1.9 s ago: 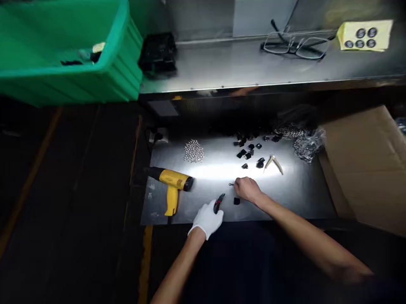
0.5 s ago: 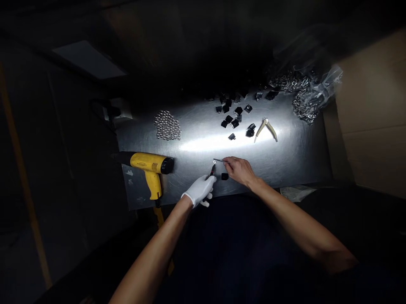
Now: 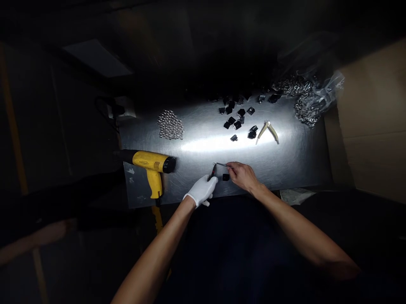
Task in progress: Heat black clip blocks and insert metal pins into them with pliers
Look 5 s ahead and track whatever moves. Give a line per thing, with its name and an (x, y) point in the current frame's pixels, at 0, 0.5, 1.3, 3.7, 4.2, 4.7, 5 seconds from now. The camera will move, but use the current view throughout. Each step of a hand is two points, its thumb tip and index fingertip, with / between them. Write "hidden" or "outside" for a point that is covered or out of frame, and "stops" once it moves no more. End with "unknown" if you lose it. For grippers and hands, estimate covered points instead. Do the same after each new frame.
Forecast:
red and black pliers: (212, 174) (210, 175) hidden (210, 156) (203, 161) (207, 160) (209, 161)
dark hex key: (225, 165) (228, 163) (228, 165) hidden hidden (243, 167) (238, 158)
small metal pin: (215, 165) (214, 165) hidden hidden hidden (206, 146) (209, 147)

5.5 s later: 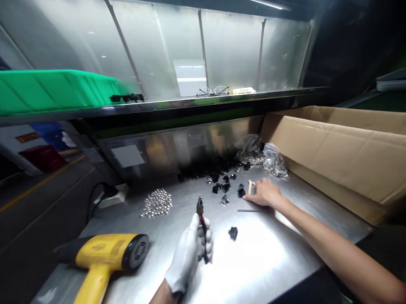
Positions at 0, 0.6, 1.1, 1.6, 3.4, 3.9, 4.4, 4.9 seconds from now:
red and black pliers: (202, 220) outside outside outside outside outside outside outside
cream-handled cutters: (252, 187) (225, 271) (187, 299) (180, 302) (186, 292) (183, 292) (184, 295) (174, 299)
small metal pin: (200, 198) (188, 294) (188, 299) (186, 300) (190, 299) (195, 299) (197, 300) outside
left hand: (200, 216)/(209, 228) outside outside outside outside outside outside outside
right hand: (249, 192)/(255, 186) (240, 272)/(235, 261) (200, 298)/outside (196, 300)/outside (202, 302)/outside (200, 296)/outside (200, 298)/outside (190, 302)/outside

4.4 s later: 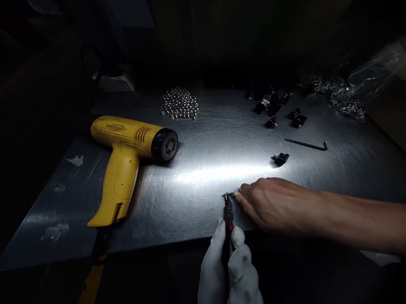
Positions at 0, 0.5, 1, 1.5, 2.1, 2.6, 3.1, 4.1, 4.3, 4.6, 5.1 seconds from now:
red and black pliers: (229, 225) (220, 230) (221, 232) (222, 233) (223, 234) (224, 235) (224, 236) (224, 239) (226, 238) (227, 237) (233, 235)
cream-handled cutters: (238, 195) (231, 196) (227, 197) (228, 197) (227, 198) (228, 199) (230, 199) (231, 200) (232, 202) (234, 203) (239, 203)
small metal pin: (226, 195) (215, 198) (217, 199) (218, 200) (218, 201) (220, 201) (221, 201) (221, 205) (222, 204) (222, 202) (226, 201)
left hand: (225, 233)/(229, 237) (218, 229)/(224, 240) (218, 230)/(223, 252) (218, 233)/(221, 253) (221, 226)/(226, 238) (220, 230)/(220, 234) (223, 231)/(222, 252) (221, 227)/(226, 257) (222, 229)/(227, 258) (225, 227)/(230, 250) (224, 229)/(243, 254)
right hand: (240, 198)/(252, 209) (232, 198)/(252, 213) (228, 201)/(248, 214) (227, 198)/(244, 213) (228, 199)/(248, 215) (235, 204)/(247, 216) (232, 204)/(245, 215) (233, 206)/(246, 219) (234, 207)/(246, 221) (236, 209)/(246, 223) (243, 208)/(251, 215)

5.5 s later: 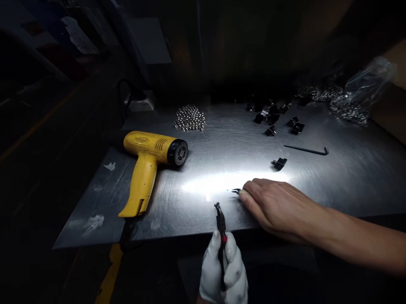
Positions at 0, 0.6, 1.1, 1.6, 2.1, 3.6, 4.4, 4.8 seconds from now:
red and black pliers: (223, 237) (221, 241) (222, 243) (221, 246) (219, 245) (235, 230) (237, 228) (240, 227)
cream-handled cutters: (242, 193) (232, 203) (230, 205) (228, 208) (228, 210) (247, 204) stops
small metal pin: (217, 204) (217, 208) (219, 210) (219, 213) (218, 212) (230, 200) (233, 198) (235, 197)
left hand: (217, 231)/(226, 259) (216, 232)/(221, 265) (217, 233)/(221, 268) (215, 233)/(220, 268) (214, 236)/(219, 269) (234, 230)/(252, 243) (239, 229)/(253, 240) (239, 227)/(260, 237)
right hand: (243, 200)/(253, 208) (231, 207)/(241, 215) (230, 208)/(241, 217) (231, 211)/(240, 219) (231, 212)/(240, 218) (247, 207)/(266, 228) (248, 204)/(269, 227) (249, 201)/(269, 224)

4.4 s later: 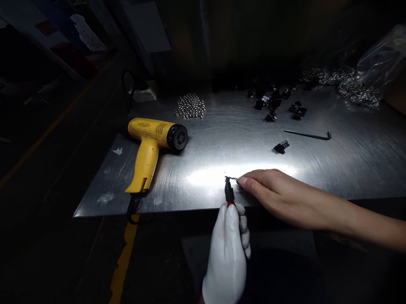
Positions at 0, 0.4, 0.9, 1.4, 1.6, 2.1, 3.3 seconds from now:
left hand: (231, 204)/(246, 216) (229, 201)/(251, 213) (231, 202)/(250, 212) (239, 206)/(245, 214) (240, 205)/(248, 216) (239, 203)/(247, 217) (237, 200)/(250, 212)

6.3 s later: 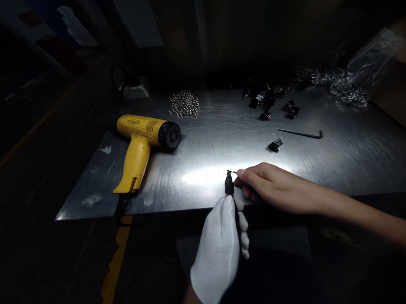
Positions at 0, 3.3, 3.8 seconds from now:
cream-handled cutters: (239, 173) (250, 191) (251, 192)
left hand: (232, 196)/(245, 207) (228, 194)/(236, 214) unknown
right hand: (236, 171)/(246, 197) (256, 186)/(258, 185) (256, 185)/(260, 184)

